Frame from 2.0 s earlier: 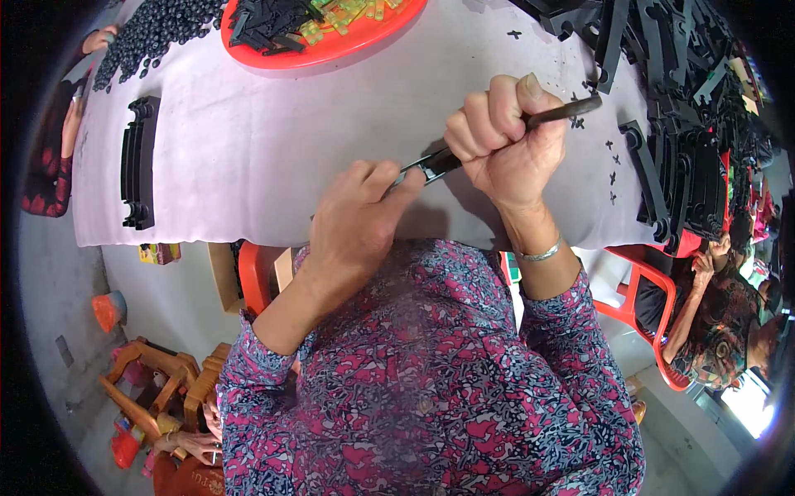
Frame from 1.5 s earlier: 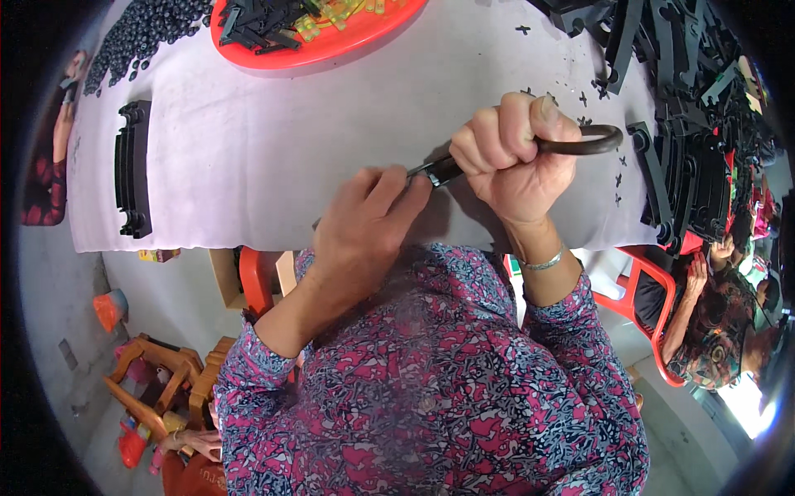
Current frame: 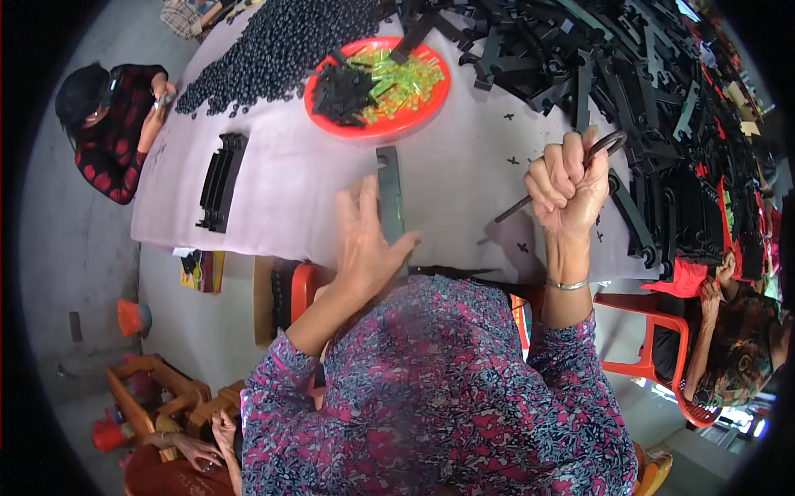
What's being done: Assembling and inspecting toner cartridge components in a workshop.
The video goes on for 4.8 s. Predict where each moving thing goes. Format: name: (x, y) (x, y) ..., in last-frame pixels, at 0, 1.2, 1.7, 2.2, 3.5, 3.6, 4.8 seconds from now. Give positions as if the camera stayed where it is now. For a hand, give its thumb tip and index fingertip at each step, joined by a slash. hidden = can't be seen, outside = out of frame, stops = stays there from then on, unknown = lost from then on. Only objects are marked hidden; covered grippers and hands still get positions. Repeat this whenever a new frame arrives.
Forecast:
metal rod tool with loop handle: (562, 177) (504, 195) (502, 197) (501, 196) (535, 176) (518, 183) (503, 186)
long black plastic cartridge casing: (391, 205) (434, 222) (434, 223) (435, 222) (429, 223) (428, 224) (426, 231)
left hand: (409, 229)/(370, 173) (421, 247)/(425, 226) (422, 243)/(429, 227) (421, 242)/(430, 228) (425, 245)/(424, 219) (419, 246)/(418, 220) (415, 248)/(413, 229)
right hand: (610, 135)/(582, 168) (542, 148)/(531, 194) (528, 151)/(519, 194) (522, 151)/(514, 194) (541, 131)/(535, 146) (516, 142)/(512, 154) (448, 255)/(455, 228)

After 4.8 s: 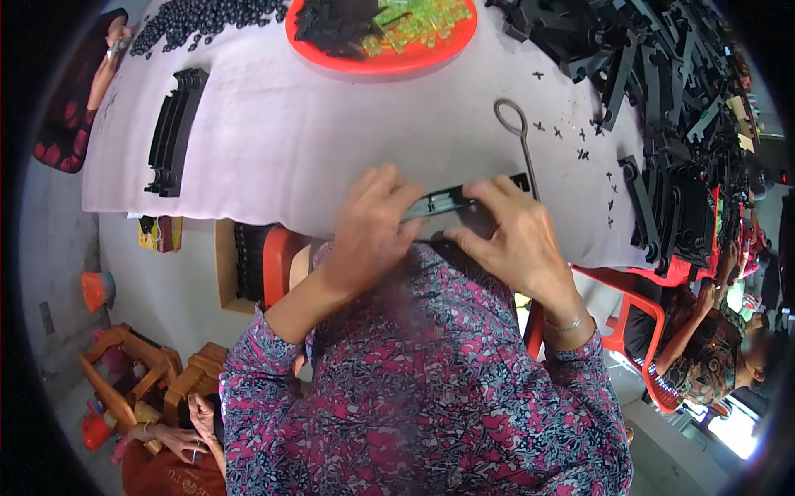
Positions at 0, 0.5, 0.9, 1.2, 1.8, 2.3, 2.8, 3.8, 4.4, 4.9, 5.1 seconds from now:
long black plastic cartridge casing: (441, 201) (434, 201) (415, 207) (279, 140) (183, 128) (194, 130) stops
long black plastic cartridge casing: (641, 207) (641, 207) (641, 207) (641, 207) (641, 207) (641, 207) (639, 207) (435, 174) (440, 174) (426, 173) (422, 174)
left hand: (418, 215)/(419, 192) (414, 217)/(421, 193) (410, 213)/(410, 195) (290, 167)/(269, 144) (205, 155)/(174, 148) (188, 149)/(149, 149) (270, 140)/(265, 131) (396, 188)/(395, 158) stops
right hand: (461, 229)/(472, 198) (431, 224)/(440, 218) (435, 228)/(434, 215) (447, 200)/(445, 192) (442, 199)/(440, 192) (532, 164)/(534, 156) (624, 205)/(642, 193) (479, 176)/(478, 156) (485, 193)/(489, 169) (491, 164)/(493, 140) (462, 183)/(465, 151)

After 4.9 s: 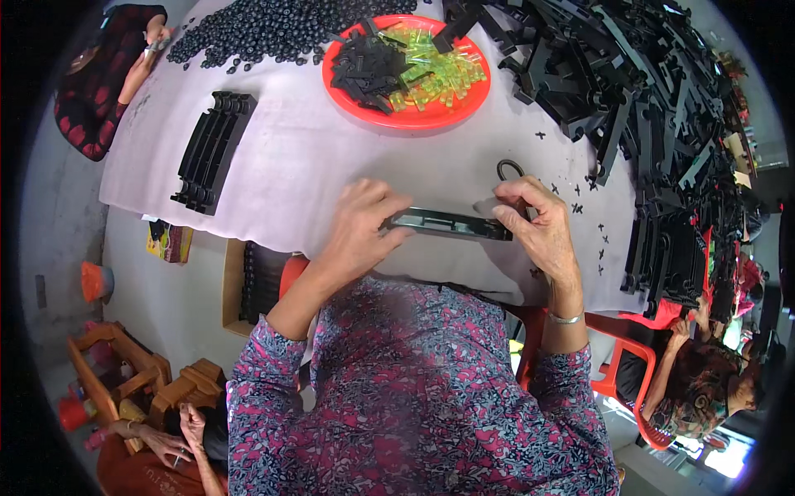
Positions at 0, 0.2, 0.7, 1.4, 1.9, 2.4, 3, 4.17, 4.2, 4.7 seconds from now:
long black plastic cartridge casing: (437, 223) (434, 223) (441, 208) (449, 250) (450, 247) (449, 242) (439, 237) stops
small translucent green plastic insert: hidden hidden hidden hidden hidden (482, 135) (457, 235) (442, 233) stops
left hand: (406, 233)/(404, 205) (407, 231)/(407, 203) (423, 248)/(418, 190) (424, 267)/(452, 230) (427, 260)/(442, 235) (420, 255)/(433, 229) (422, 251)/(431, 222) stops
right hand: (493, 218)/(497, 197) (468, 234)/(472, 205) (442, 238)/(457, 224) (489, 141)/(488, 136) (430, 102)/(425, 101) (477, 128)/(475, 121) (481, 250)/(465, 227) (454, 230)/(447, 222) (453, 230)/(446, 222) (456, 222)/(458, 212)

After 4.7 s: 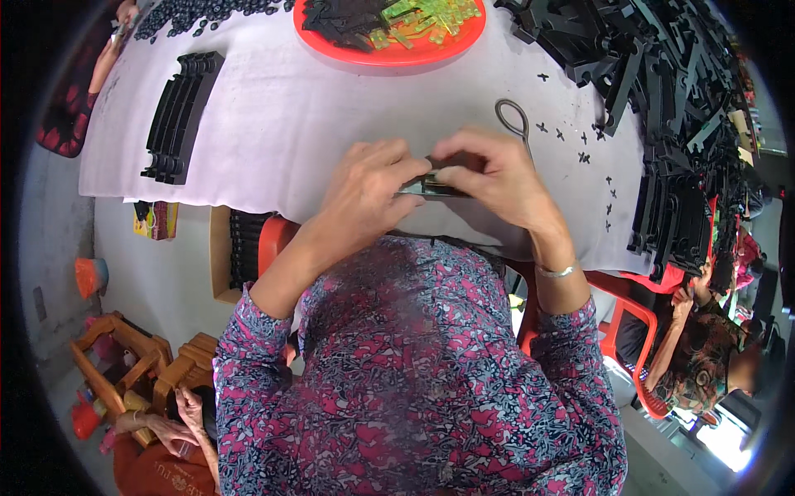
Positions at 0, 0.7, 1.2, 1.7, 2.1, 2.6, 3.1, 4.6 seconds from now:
metal rod tool with loop handle: (528, 149) (527, 155) (583, 172) (507, 166) (475, 188) (496, 163) (532, 173) (529, 172)
long black plastic cartridge casing: (431, 186) (442, 187) (442, 185) (436, 184) (429, 188) (443, 180) stops
left hand: (416, 200)/(425, 168) (432, 202)/(433, 169) stops
right hand: (448, 168)/(450, 157) (502, 121)/(516, 111) (627, 127)/(595, 131) (569, 107)/(526, 161) (466, 153)/(456, 178) (520, 106)/(515, 160) (582, 118)/(554, 170) (564, 116)/(546, 169)

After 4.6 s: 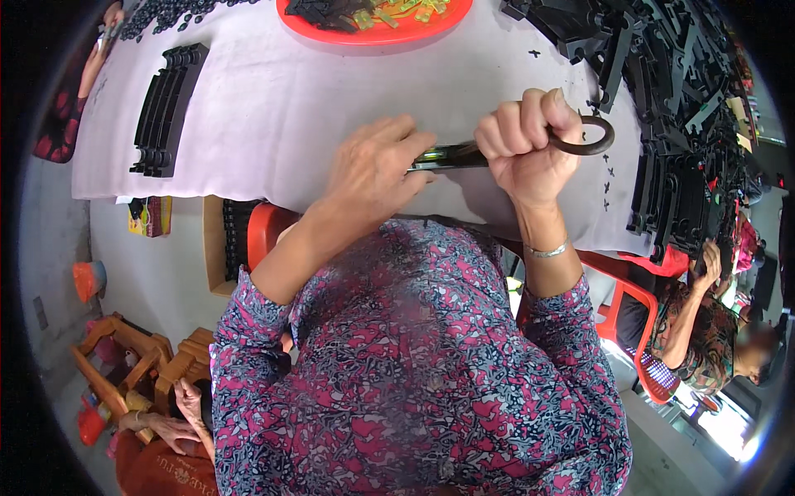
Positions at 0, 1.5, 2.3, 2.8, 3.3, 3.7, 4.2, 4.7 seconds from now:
metal rod tool with loop handle: (522, 143) (504, 153) (528, 137) (524, 132) stops
long black plastic cartridge casing: (437, 157) (435, 158) (429, 157) (416, 162) stops
small flat black plastic strip: hidden hidden hidden hidden hidden hidden (391, 107) (410, 131)
left hand: (427, 175)/(428, 141) (425, 173)/(426, 143) (414, 178)/(410, 138) (365, 107)/(361, 108) (372, 112)/(367, 112) (373, 112)/(368, 112) (381, 117)/(382, 100) (400, 141)/(400, 128)
right hand: (557, 86)/(540, 142) (524, 105)/(519, 150) (508, 107)/(523, 122) (437, 18)/(437, 14) (397, 7)/outside outside (400, 108)/(393, 104) (431, 122)/(432, 122)

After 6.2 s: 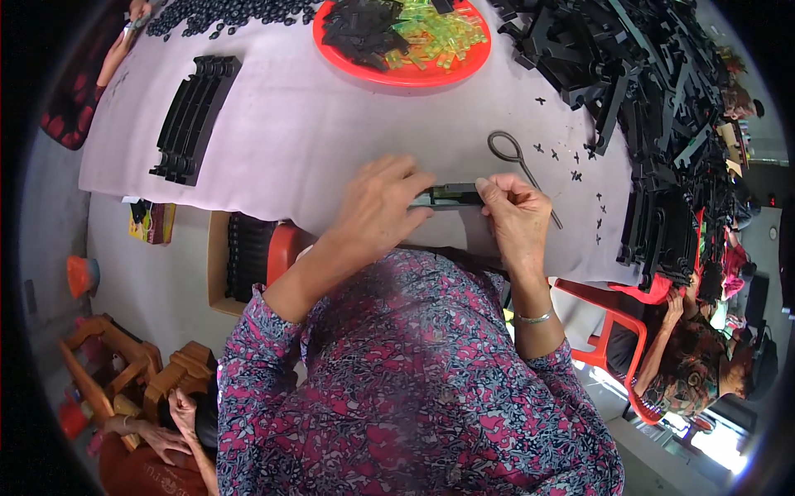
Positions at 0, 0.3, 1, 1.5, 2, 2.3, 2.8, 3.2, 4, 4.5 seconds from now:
small flat black plastic strip: (462, 188) (450, 194) (449, 196) (447, 197) (452, 196) (453, 194) (458, 193) (457, 194) (461, 190) hidden
left hand: (427, 214)/(427, 182) (427, 214)/(427, 185) (425, 222)/(425, 183) (419, 218)/(424, 184) (436, 197)/(429, 184) (439, 195)/(427, 188) (438, 194)/(426, 189) (439, 197)/(429, 188) (448, 190)/(434, 184) (447, 189)/(439, 182)
right hand: (479, 181)/(479, 187) (469, 186)/(468, 194) (470, 186)/(474, 197) (467, 186)/(468, 200) (468, 188)/(473, 201) (469, 187)/(472, 197) (462, 207)/(475, 191) (453, 214)/(470, 192) (463, 217)/(474, 187) (460, 221)/(458, 192)

